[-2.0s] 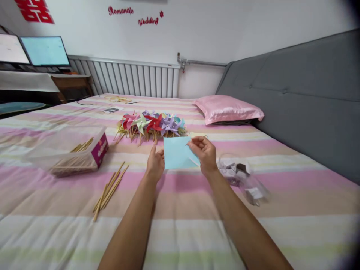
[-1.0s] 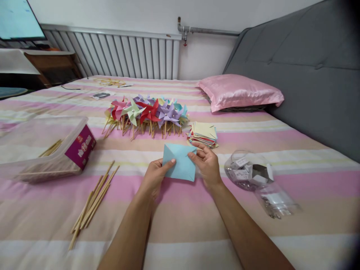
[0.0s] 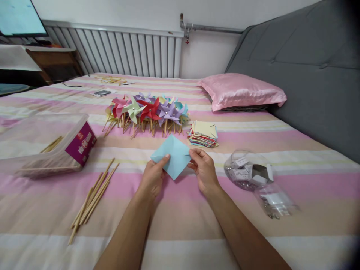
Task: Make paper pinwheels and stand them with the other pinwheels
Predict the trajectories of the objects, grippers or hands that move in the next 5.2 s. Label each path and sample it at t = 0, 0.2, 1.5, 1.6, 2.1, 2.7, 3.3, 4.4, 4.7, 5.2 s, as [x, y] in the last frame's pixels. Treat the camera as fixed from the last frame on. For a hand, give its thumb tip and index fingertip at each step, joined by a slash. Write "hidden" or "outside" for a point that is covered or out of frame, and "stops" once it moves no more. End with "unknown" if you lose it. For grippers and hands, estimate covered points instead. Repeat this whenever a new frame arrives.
light blue pinwheel paper: [172, 157] [166, 156] [177, 157] [177, 153] [170, 163] [173, 169] [175, 170] [178, 170] [178, 170] [176, 164]
left hand: [173, 154]/[172, 152] [165, 153]/[164, 151] [173, 158]/[168, 146] [166, 154]/[164, 145] [168, 156]/[169, 158] [173, 161]/[174, 164] [176, 162]/[174, 167] [181, 170]/[180, 166] [181, 169]/[179, 166] [178, 163]/[175, 160]
right hand: [191, 149]/[192, 151] [197, 147]/[195, 142] [191, 154]/[188, 151] [193, 154]/[188, 150] [187, 163]/[179, 162] [185, 174]/[179, 174] [180, 174]/[184, 175] [182, 171]/[188, 172] [182, 171]/[188, 172] [181, 163]/[186, 144]

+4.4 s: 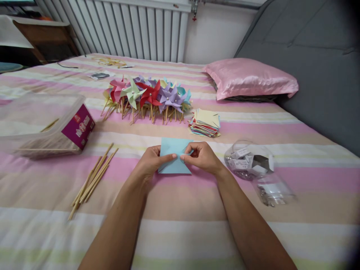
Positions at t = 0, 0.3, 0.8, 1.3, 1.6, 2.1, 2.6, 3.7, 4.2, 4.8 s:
light blue pinwheel paper: [176, 156] [176, 156] [174, 150] [175, 147] [180, 149] [180, 153] [180, 153] [166, 147] stops
left hand: [179, 156]/[178, 152] [179, 155]/[178, 153] [176, 149]/[173, 147] [179, 147]/[176, 144] [180, 150]/[178, 148] [181, 152]/[177, 154] [181, 153]/[176, 154] [166, 144]/[163, 145] [169, 147]/[167, 147] [171, 145]/[166, 146]
right hand: [180, 158]/[186, 159] [180, 157]/[186, 158] [179, 149]/[186, 130] [179, 145]/[182, 150] [183, 144]/[184, 148] [181, 150]/[184, 152] [180, 150]/[183, 152] [191, 143]/[189, 140] [178, 160]/[173, 156] [176, 148]/[178, 151]

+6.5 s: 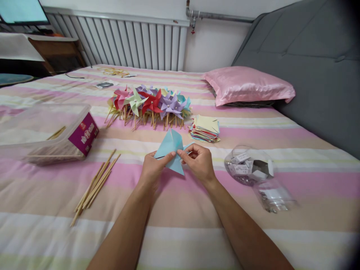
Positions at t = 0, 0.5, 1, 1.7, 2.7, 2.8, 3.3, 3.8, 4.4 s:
light blue pinwheel paper: [173, 152] [172, 152] [169, 150] [180, 159] [178, 159] [178, 160] [177, 162] [161, 155] [164, 152]
left hand: [177, 153]/[173, 154] [176, 152]/[172, 154] [173, 151]/[169, 150] [178, 153]/[175, 161] [180, 157]/[177, 159] [180, 157]/[178, 158] [179, 158]/[176, 157] [162, 150]/[160, 149] [166, 150]/[164, 151]
right hand: [178, 151]/[184, 156] [177, 152]/[184, 157] [175, 152]/[183, 140] [182, 157]/[185, 160] [180, 153]/[180, 153] [180, 153]/[179, 154] [184, 147]/[184, 142] [175, 170]/[166, 163] [170, 158]/[171, 160]

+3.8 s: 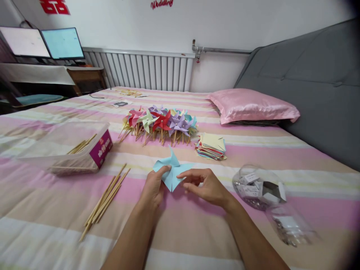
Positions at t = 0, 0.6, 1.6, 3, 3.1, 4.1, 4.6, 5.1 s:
light blue pinwheel paper: [172, 171] [175, 168] [181, 168] [180, 168] [183, 169] [188, 179] [186, 177] [172, 168]
left hand: [173, 166]/[171, 165] [177, 167]/[174, 167] [183, 167]/[181, 167] [181, 166]/[179, 165] [184, 167]/[183, 166] [192, 177]/[186, 180] [187, 175]/[181, 179] [172, 166]/[169, 168]
right hand: [185, 186]/[177, 179] [181, 174]/[181, 176] [185, 168]/[188, 173] [185, 167]/[195, 157] [185, 167]/[193, 157] [189, 177]/[190, 161] [190, 168]/[192, 159] [186, 182]/[178, 176]

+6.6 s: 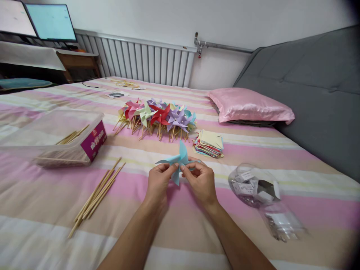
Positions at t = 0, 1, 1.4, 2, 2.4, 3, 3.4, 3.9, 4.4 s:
small clear bag of pins: [283, 224] [283, 224] [283, 224] [283, 224] [283, 224] [296, 223] [292, 217] stops
left hand: [180, 163]/[178, 167] [183, 165]/[182, 167] [180, 163]/[176, 170] [174, 160]/[171, 162] [176, 159]/[172, 159] [179, 160]/[174, 160] stops
right hand: [182, 166]/[182, 170] [182, 165]/[183, 170] [181, 167]/[181, 171] [195, 162]/[200, 154] [209, 191]/[208, 182] [302, 243]/[293, 231] [305, 239]/[295, 234] [298, 244]/[289, 234] [301, 242]/[291, 239]

